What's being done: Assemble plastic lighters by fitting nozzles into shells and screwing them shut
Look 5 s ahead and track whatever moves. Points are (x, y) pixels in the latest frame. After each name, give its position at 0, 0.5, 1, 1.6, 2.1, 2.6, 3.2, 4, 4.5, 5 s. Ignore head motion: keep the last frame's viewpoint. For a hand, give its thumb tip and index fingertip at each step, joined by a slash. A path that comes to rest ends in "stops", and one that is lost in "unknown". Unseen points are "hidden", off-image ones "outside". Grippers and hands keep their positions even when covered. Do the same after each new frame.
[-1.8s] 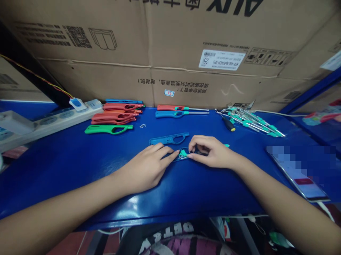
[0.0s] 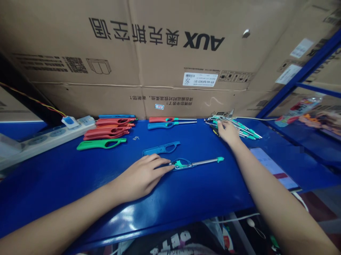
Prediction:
blue lighter body with metal nozzle: (180, 165) (178, 165) (176, 166) stops
small clear fuel tank: hidden (173, 147) (162, 155) (160, 157) (161, 161) (163, 163) (163, 165) (165, 162) (167, 161) (168, 160)
left hand: (162, 173)/(176, 169) (168, 167)/(170, 146) (166, 160)/(167, 159) (165, 160)/(164, 158) (168, 163)/(168, 166) (168, 165)/(169, 167) (169, 167)/(172, 168) (169, 164)/(173, 166) (170, 162)/(175, 164) (170, 161)/(174, 163)
right hand: (218, 121)/(215, 125) (184, 147)/(180, 149) (179, 169)/(174, 164) (176, 162)/(179, 160) (176, 160)/(176, 164) (176, 161)/(175, 163) (176, 163)/(175, 166) (175, 161)/(177, 162) stops

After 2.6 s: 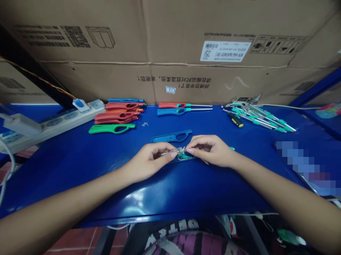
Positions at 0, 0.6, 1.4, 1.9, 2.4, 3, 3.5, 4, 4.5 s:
small clear fuel tank: (173, 152) (173, 154) (175, 152) (178, 151) (178, 150) (177, 150) (170, 159) stops
left hand: (178, 155)/(179, 157) (179, 157)/(182, 158) (180, 154)/(184, 157) (181, 152)/(186, 154) (181, 151)/(185, 153) (176, 152)/(181, 150) (170, 160)/(171, 160) (170, 164)/(170, 162) (165, 164)/(170, 164)
right hand: (188, 152)/(186, 153) (188, 154)/(186, 157) (187, 151)/(189, 152) (185, 150)/(189, 152) (186, 149)/(188, 151) (186, 150)/(186, 153) (187, 146)/(185, 150) (187, 147)/(186, 152) (190, 166)/(175, 156)

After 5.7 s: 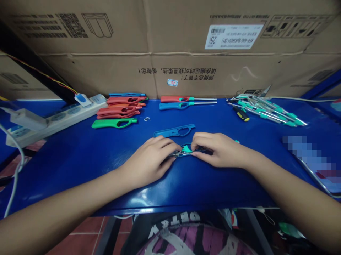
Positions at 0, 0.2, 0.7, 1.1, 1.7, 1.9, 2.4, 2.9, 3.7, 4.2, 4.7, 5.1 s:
blue lighter shell half: (175, 131) (175, 131) (175, 131) (175, 131) (175, 131) (175, 131) (175, 131) (181, 133) (183, 142) (186, 151) stops
left hand: (174, 157)/(182, 153) (175, 157)/(186, 154) (174, 158)/(186, 155) (174, 158)/(187, 154) (175, 157)/(186, 153) (175, 157)/(185, 154) (175, 157)/(185, 153) (178, 159)/(188, 157) (174, 152)/(179, 140) (176, 160)/(181, 150) stops
right hand: (194, 155)/(194, 154) (194, 153)/(193, 152) (197, 152)/(193, 151) (197, 151)/(197, 151) (197, 156)/(190, 154) (196, 159)/(187, 155) (195, 156)/(186, 152) (199, 137)/(194, 137) (194, 146)/(187, 134) (197, 158)/(191, 146) (198, 158)/(192, 146) (196, 160)/(191, 146)

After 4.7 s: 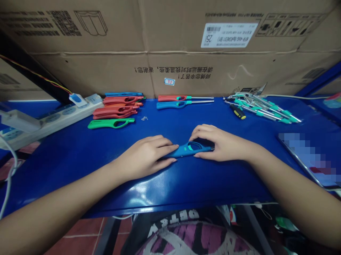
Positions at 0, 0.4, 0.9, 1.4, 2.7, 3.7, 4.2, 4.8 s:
blue lighter body with metal nozzle: (187, 152) (187, 151) (185, 150) (184, 145) (184, 145) (180, 142) (170, 131) (172, 132)
blue lighter shell half: (184, 149) (184, 149) (182, 148) (181, 143) (180, 144) (175, 141) (166, 130) (168, 132)
left hand: (175, 160)/(179, 149) (174, 159)/(179, 149) (174, 157)/(177, 147) (174, 151)/(177, 146) (173, 153)/(172, 145) (170, 147)/(173, 140) (160, 137)/(163, 130) (162, 138)/(166, 130)
right hand: (196, 156)/(190, 144) (194, 159)/(189, 145) (193, 153)/(186, 141) (192, 145)/(190, 143) (199, 144)/(194, 146) (197, 143)/(193, 134) (209, 127)/(207, 128) (208, 131)/(205, 131)

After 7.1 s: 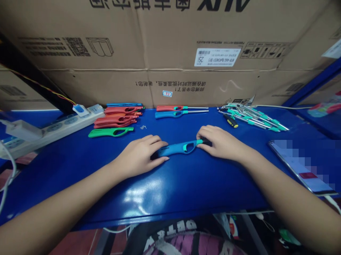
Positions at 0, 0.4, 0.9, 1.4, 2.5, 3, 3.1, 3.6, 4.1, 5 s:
blue lighter body with metal nozzle: (183, 148) (183, 148) (185, 148) (190, 151) stops
blue lighter shell half: (177, 149) (178, 149) (179, 149) (184, 152) (187, 152) stops
black and yellow screwdriver: (230, 120) (227, 116) (235, 111) (212, 109) (192, 124) (192, 128) (191, 129) (193, 129) (194, 131) (193, 132)
tiny silver screw: hidden hidden hidden hidden hidden (167, 145) (168, 145) (170, 147) (172, 151) (172, 153)
left hand: (168, 158)/(169, 144) (165, 155)/(167, 146) (166, 156)/(168, 145) (171, 160)/(174, 147) (172, 157)/(175, 147) (169, 143)/(176, 147) (169, 144)/(176, 148) (170, 148)/(173, 152) (172, 154)/(173, 155) (173, 156)/(173, 158)
right hand: (197, 145)/(199, 143) (219, 125)/(225, 118) (231, 111)/(231, 108) (218, 106)/(214, 105) (207, 110)/(202, 116) (208, 112)/(201, 118) (207, 113)/(201, 119) (208, 112)/(202, 120) (209, 113)/(202, 121) (207, 114)/(201, 122)

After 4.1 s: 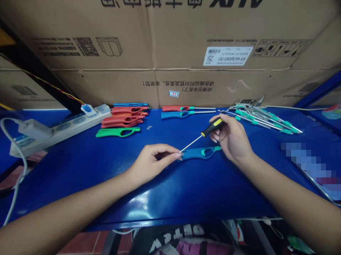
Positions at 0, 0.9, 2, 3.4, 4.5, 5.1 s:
blue lighter body with metal nozzle: (200, 153) (200, 153) (200, 153) (190, 154) (185, 158) (185, 162)
blue lighter shell half: (196, 153) (196, 153) (196, 153) (186, 154) (183, 158) (183, 162)
black and yellow screwdriver: (205, 132) (204, 134) (205, 134) (197, 135) (192, 134) (190, 137)
left hand: (180, 155)/(181, 156) (181, 158)/(181, 159) (182, 159)/(182, 161) (187, 177)/(185, 155) (182, 167)/(187, 152) (183, 170)/(186, 160)
right hand: (220, 114)/(212, 122) (218, 115)/(211, 123) (219, 116)/(212, 123) (189, 149)/(193, 112) (186, 144)/(187, 117) (183, 150)/(181, 122)

